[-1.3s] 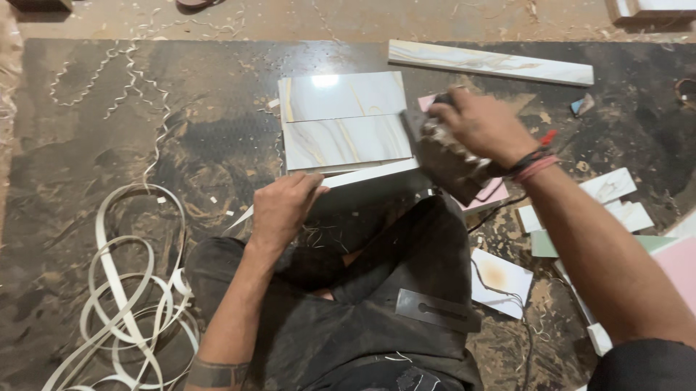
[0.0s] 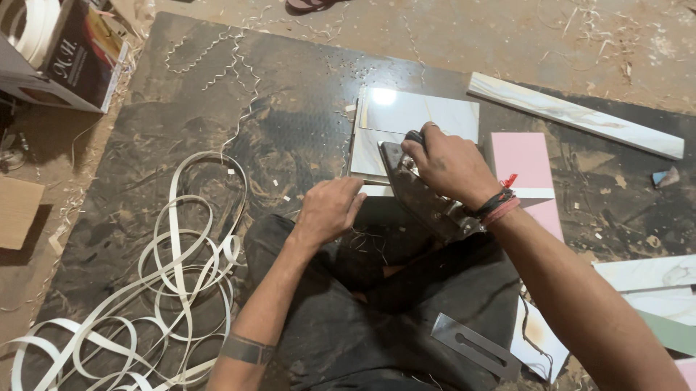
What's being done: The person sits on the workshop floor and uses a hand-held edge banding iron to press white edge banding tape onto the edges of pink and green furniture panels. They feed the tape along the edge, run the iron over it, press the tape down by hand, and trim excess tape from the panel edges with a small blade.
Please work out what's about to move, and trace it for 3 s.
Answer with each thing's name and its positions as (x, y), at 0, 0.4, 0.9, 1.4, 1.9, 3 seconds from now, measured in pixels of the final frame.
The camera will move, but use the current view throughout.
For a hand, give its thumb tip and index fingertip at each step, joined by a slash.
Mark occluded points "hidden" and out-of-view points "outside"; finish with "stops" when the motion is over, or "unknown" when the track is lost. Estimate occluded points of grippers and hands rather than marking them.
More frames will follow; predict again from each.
metal iron with black handle: (424, 187) (484, 192) (566, 196) (416, 189) (393, 184) (391, 190)
dark green furniture panel: (394, 213) (416, 212) (435, 211) (385, 218) (367, 221) (368, 224)
white edge banding strip: (377, 190) (405, 192) (425, 194) (370, 192) (358, 188) (352, 192)
left hand: (363, 195)/(359, 184) (361, 196)/(357, 189) (360, 197)/(357, 187) (364, 201)/(360, 185) (351, 189)/(351, 185) (360, 198)/(355, 186)
right hand: (409, 144)/(428, 145) (486, 159)/(497, 146) (574, 152)/(586, 155) (407, 149)/(425, 147) (384, 145)/(405, 140) (377, 151)/(394, 152)

